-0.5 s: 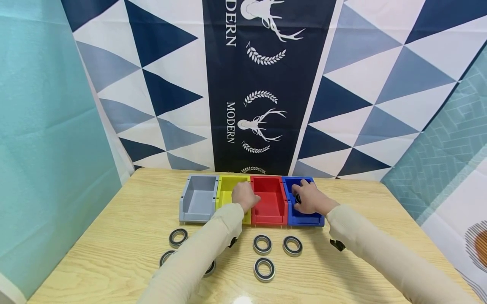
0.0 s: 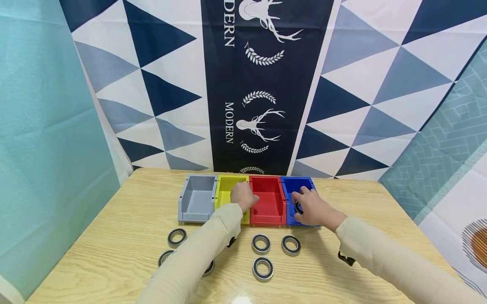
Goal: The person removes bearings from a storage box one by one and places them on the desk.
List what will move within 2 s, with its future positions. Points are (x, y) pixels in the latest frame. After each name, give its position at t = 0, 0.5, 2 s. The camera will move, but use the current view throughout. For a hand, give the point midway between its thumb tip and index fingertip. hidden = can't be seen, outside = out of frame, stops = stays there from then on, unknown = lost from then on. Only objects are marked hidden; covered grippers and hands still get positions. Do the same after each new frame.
black and silver ring bearing: (300, 207) (295, 221) (292, 268)
right hand: (302, 210) (296, 223) (296, 272)

